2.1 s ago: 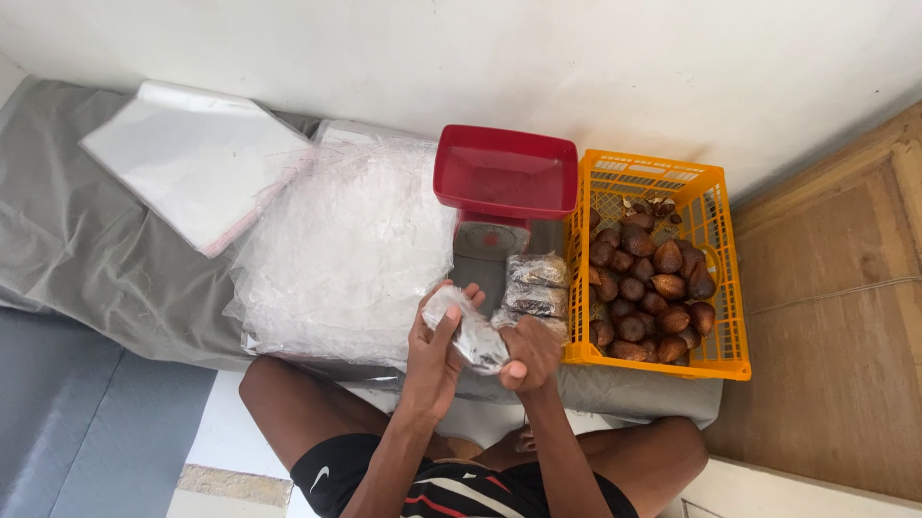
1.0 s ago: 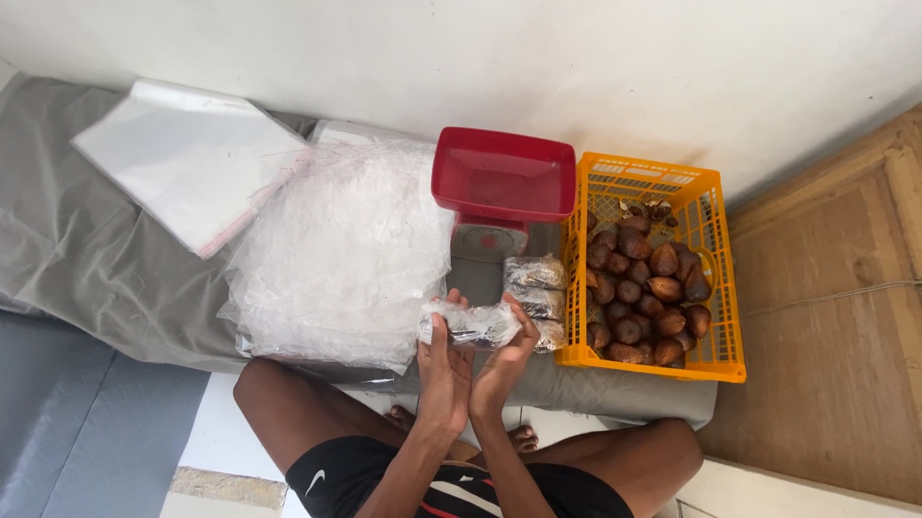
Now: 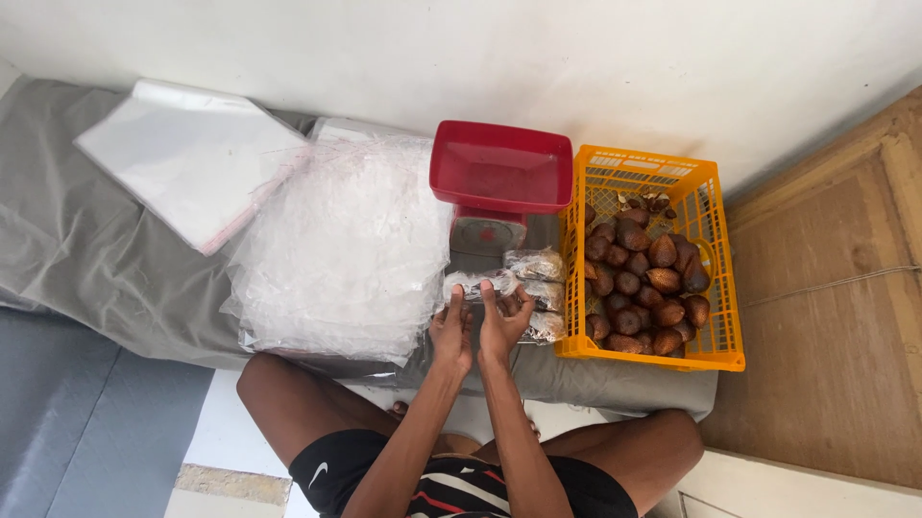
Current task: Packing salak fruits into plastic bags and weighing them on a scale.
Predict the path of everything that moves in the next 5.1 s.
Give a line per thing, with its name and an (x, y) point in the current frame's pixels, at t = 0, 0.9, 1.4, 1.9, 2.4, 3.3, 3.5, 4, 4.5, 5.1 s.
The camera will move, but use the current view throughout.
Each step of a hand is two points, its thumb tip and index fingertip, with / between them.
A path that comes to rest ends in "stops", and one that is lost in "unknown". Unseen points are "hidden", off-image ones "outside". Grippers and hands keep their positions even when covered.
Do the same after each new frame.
plastic-wrapped salak packet: (480, 286) (465, 268) (467, 260) stops
left hand: (461, 286)/(458, 303) (456, 270)/(438, 299) (455, 263)/(438, 284) (455, 257)/(438, 268) (454, 248)/(441, 251) (465, 268)/(464, 264) (477, 271)/(473, 260) (489, 276)/(485, 264) (497, 280)/(487, 264) (594, 300)/(590, 257)
right hand: (484, 284)/(515, 287) (469, 274)/(493, 260) (468, 270)/(494, 255) (463, 274)/(499, 255) (461, 271)/(488, 256) (485, 263)/(493, 264) (484, 263)/(491, 266) (590, 275)/(582, 269) (697, 292)/(713, 280) (680, 284)/(709, 281)

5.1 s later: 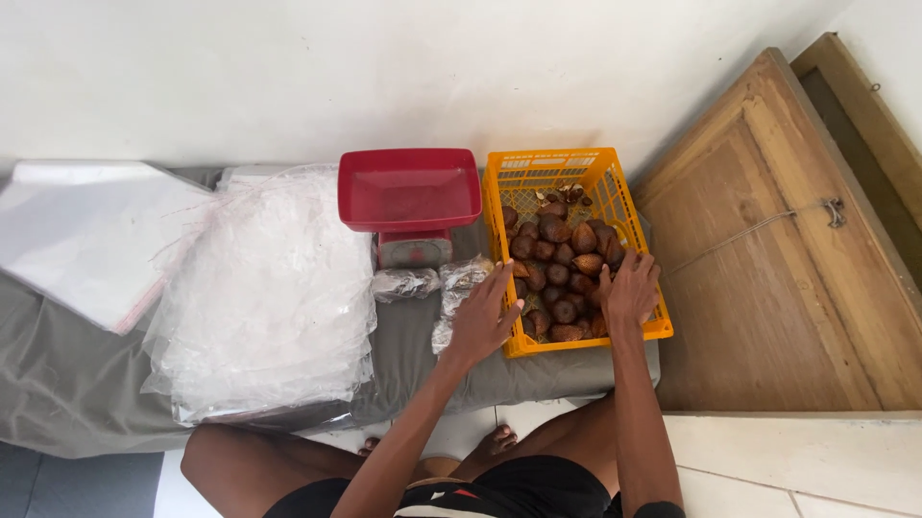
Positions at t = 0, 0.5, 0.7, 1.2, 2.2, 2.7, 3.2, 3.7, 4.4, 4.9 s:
dark brown salak fruit: hidden hidden hidden hidden (559, 281) (559, 281) (544, 271) (516, 223) (374, 176) (387, 196)
left hand: (524, 301)/(513, 260) (521, 307)/(517, 274) (521, 307)/(517, 275) (522, 307)/(517, 275) (572, 305)/(557, 264) (563, 298)/(548, 274) (556, 282)/(539, 259) (521, 238)/(507, 218) (390, 182)/(361, 180) (402, 194)/(373, 202)
right hand: (606, 267)/(630, 259) (603, 267)/(628, 264) (604, 267)/(627, 264) (604, 269)/(622, 254) (566, 290)/(585, 287) (562, 296)/(573, 280) (544, 299)/(576, 260) (550, 288)/(595, 255) (555, 281)/(586, 256) (560, 282)/(581, 259)

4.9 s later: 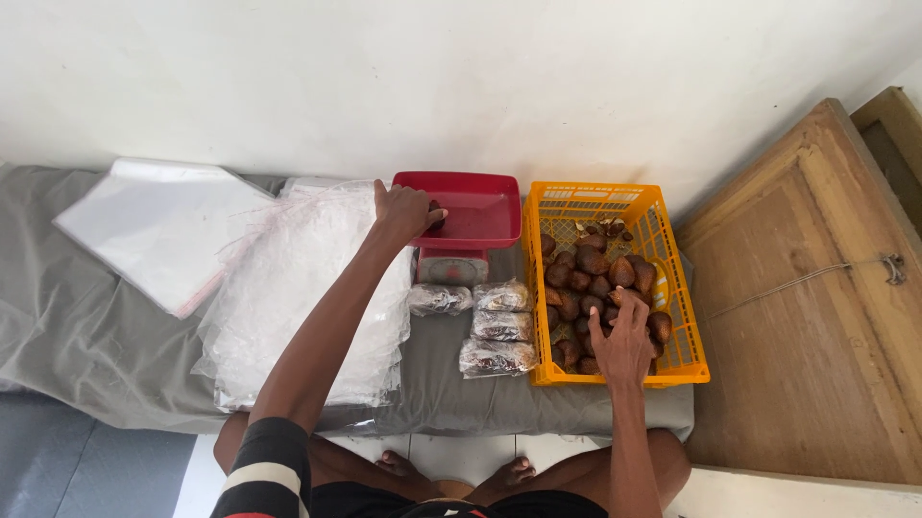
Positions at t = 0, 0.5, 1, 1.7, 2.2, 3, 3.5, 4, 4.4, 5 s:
reddish-brown salak fruit: (621, 272) (621, 272) (621, 272) (621, 272) (622, 270) (617, 269) (615, 268) (596, 290) (592, 297) (599, 300)
left hand: (447, 213)/(419, 218) (448, 212)/(420, 216) (472, 207)/(453, 194) (561, 330)/(555, 292) (561, 331)/(554, 292) (561, 330)/(553, 291) (561, 331)/(553, 293) (561, 330)/(552, 291) (562, 331)/(553, 291) (570, 304)/(576, 291)
right hand: (595, 311)/(619, 290) (596, 312)/(618, 293) (611, 311)/(619, 301) (621, 312)/(629, 304) (622, 279)/(641, 271) (610, 279)/(632, 268) (609, 279)/(629, 265) (588, 304)/(608, 285) (585, 306)/(604, 289) (593, 307)/(614, 287)

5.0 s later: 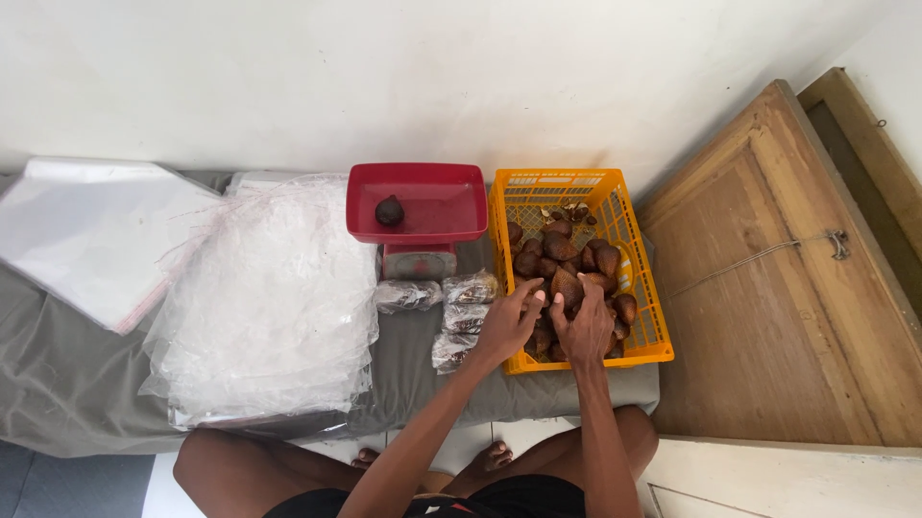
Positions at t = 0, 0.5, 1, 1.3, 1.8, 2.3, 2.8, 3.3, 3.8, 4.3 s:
reddish-brown salak fruit: (566, 288) (551, 278) (544, 273) (538, 257) (457, 186) (436, 197) (445, 207) stops
left hand: (539, 294)/(544, 280) (557, 295)/(545, 276) (552, 294)/(538, 258) (546, 282)/(532, 239) (463, 208)/(445, 172) (449, 210)/(420, 198) (462, 219)/(427, 203) (394, 197)/(384, 170) (323, 305)/(282, 289) (275, 294)/(263, 285)
right hand: (561, 295)/(580, 273) (542, 303)/(569, 281) (536, 305)/(578, 272) (537, 299)/(582, 268) (553, 290)/(573, 270) (558, 289)/(568, 274) (559, 288)/(564, 283) (558, 288)/(565, 284) (557, 289)/(562, 287) (555, 290)/(558, 287)

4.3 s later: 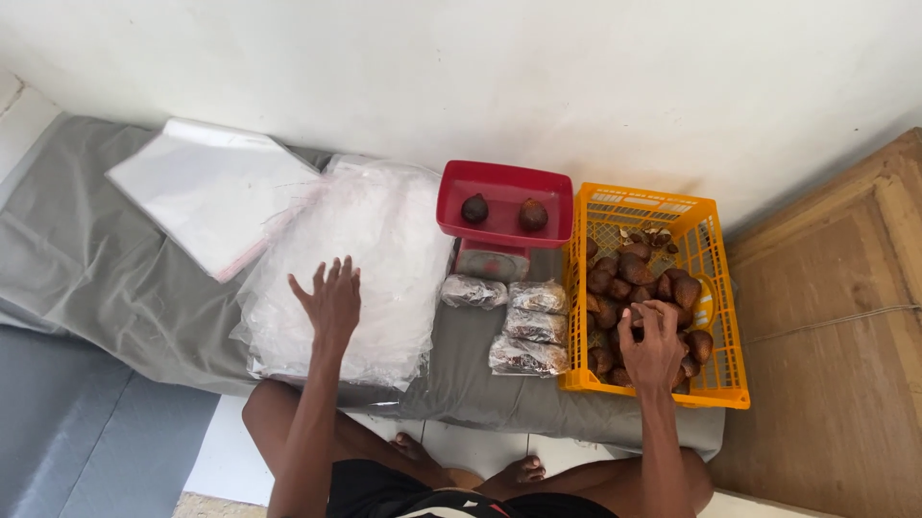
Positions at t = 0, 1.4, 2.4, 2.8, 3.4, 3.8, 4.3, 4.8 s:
clear plastic sheet: (350, 276) (183, 177) (391, 248) (399, 240) (413, 276) (411, 300) (399, 310) (403, 212)
left hand: (358, 268)/(348, 259) (259, 243)/(252, 207) (324, 272)/(351, 251) (309, 263)/(329, 248) (299, 251)/(340, 250) (312, 248)/(358, 262) (306, 240)/(359, 262) (330, 281)/(286, 220)
right hand: (630, 313)/(634, 310) (482, 322)/(484, 308) (521, 284)/(530, 282) (504, 282)/(523, 262) (503, 289)/(546, 235) (498, 276)/(512, 234) (487, 290)/(487, 291) (500, 275)/(509, 287)

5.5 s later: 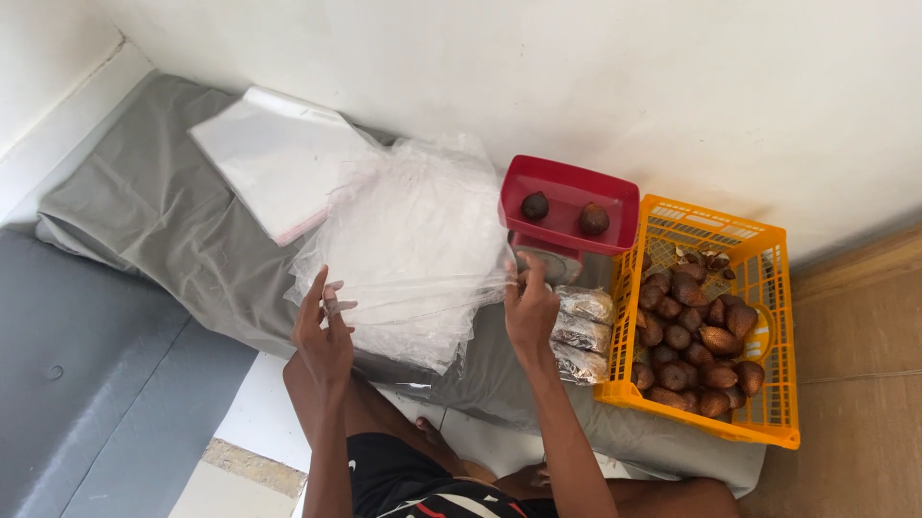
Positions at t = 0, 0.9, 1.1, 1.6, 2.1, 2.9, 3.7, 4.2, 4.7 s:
clear plastic sheet: (415, 237) (407, 265) (402, 269) (414, 287) (422, 285) (417, 262) (416, 251) (422, 249) (413, 250)
left hand: (328, 294)/(324, 268) (360, 303)/(355, 281) (369, 308)/(371, 287) (362, 312)/(374, 320) (350, 320)/(349, 335) (381, 337)/(359, 318) (363, 303)/(351, 291) (394, 306)/(373, 291) (372, 302)/(355, 288)
right hand: (514, 272)/(521, 258) (513, 305)/(512, 287) (504, 308)/(500, 297) (513, 319)/(501, 321) (529, 324)/(513, 325) (498, 335)/(519, 318) (503, 305)/(514, 288) (519, 299)/(525, 279) (502, 303)/(507, 279)

